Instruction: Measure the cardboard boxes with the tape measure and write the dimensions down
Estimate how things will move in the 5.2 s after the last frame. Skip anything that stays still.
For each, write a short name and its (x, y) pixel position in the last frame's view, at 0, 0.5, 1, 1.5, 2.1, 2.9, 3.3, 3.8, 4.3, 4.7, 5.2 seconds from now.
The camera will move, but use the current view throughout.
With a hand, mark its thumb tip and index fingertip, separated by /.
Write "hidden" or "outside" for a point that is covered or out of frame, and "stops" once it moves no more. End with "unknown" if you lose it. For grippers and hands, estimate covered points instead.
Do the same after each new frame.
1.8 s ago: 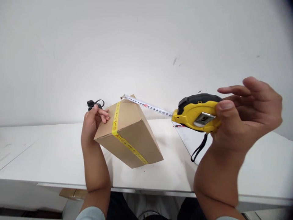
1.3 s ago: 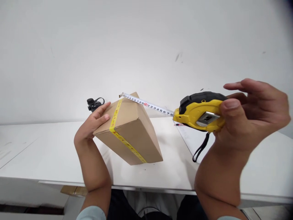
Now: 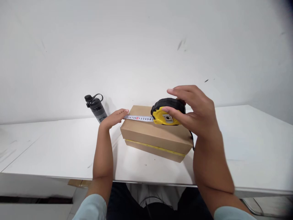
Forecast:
yellow and black tape measure: (168, 112) (166, 115) (167, 116) (165, 125) (168, 126) (169, 129) (172, 131) (194, 139) (235, 153) (229, 150) (229, 149)
left hand: (130, 109)/(131, 114) (133, 111)/(130, 115) (133, 111)/(130, 115) (137, 112)/(134, 116) (138, 113)/(134, 116) (135, 109)/(134, 115) (133, 112)/(133, 116) (135, 113)/(136, 116) (138, 112)/(137, 114) stops
right hand: (163, 107)/(163, 93) (167, 101)/(162, 96) (160, 104)/(160, 98) (153, 114)/(153, 122) (156, 118)/(156, 123) (158, 121)/(155, 123) (160, 122)/(158, 123) (188, 129)/(183, 129) (233, 146)/(223, 144) (224, 138)/(221, 141) (222, 141)/(218, 143)

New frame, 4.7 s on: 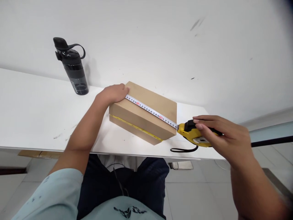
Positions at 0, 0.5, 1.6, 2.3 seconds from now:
yellow and black tape measure: (197, 133) (197, 132) (184, 118) (171, 108)
left hand: (128, 87)/(124, 92) (128, 88)/(124, 93) (122, 57)/(120, 47) (144, 109)/(139, 100)
right hand: (197, 124)/(193, 126) (194, 126)/(190, 127) (194, 115)/(194, 108) (178, 108)/(178, 99)

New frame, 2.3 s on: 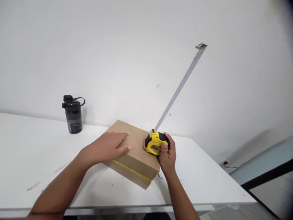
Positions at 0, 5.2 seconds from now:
yellow and black tape measure: (157, 143) (150, 138)
left hand: (130, 146)/(128, 137) (149, 142)/(150, 128)

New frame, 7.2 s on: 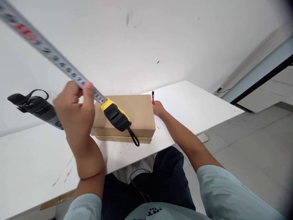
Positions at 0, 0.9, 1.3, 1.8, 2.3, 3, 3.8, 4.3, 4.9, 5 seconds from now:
red and black pen: (153, 98) (154, 98) (154, 98) (154, 98) (155, 98) (154, 97) (156, 98) (155, 107) (153, 101) (153, 102)
left hand: (92, 85)/(93, 97) (100, 81)/(93, 76) (111, 90)/(112, 93) (106, 87)/(110, 92) (101, 87)/(104, 96) (109, 86)/(113, 92) (106, 89)/(109, 86) (98, 84)/(98, 92) (104, 92)/(103, 96) (105, 93)/(103, 97)
right hand: (146, 104)/(148, 105) (146, 102)/(150, 106) (146, 102)/(150, 107) (148, 104)/(155, 107) (147, 103)/(152, 107) (149, 105)/(154, 107) (149, 102)/(154, 107) (149, 104)/(146, 101) (152, 102)/(151, 99) (152, 102)/(151, 99)

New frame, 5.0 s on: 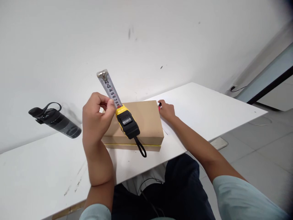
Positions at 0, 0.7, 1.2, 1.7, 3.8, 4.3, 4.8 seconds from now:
yellow and black tape measure: (127, 122) (128, 123) (123, 129) (129, 129) (158, 126) (175, 129) (179, 111)
red and black pen: (160, 106) (159, 103) (158, 102) (166, 105) hidden (162, 108) hidden
left hand: (112, 103)/(111, 107) (127, 104)/(126, 105) (121, 108)/(117, 113) (127, 107)/(123, 114) (141, 100)/(149, 109) (153, 103)/(154, 110) unknown
right hand: (159, 107)/(158, 103) (163, 105)/(162, 101) (163, 105)/(164, 101) (162, 104)/(163, 102) (152, 142)/(165, 114) unknown

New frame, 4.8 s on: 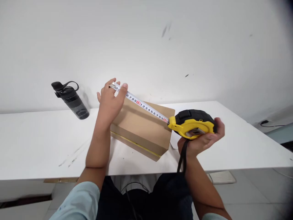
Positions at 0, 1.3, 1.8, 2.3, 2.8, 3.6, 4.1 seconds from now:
yellow and black tape measure: (193, 125) (196, 126) (172, 119) (178, 120) (185, 124) (184, 123) (177, 120)
right hand: (211, 137)/(216, 120) (217, 134)/(216, 120) (176, 125)/(186, 113) (187, 126)/(196, 114) (188, 130)/(229, 125) (192, 132)/(204, 128) (181, 130)/(201, 122)

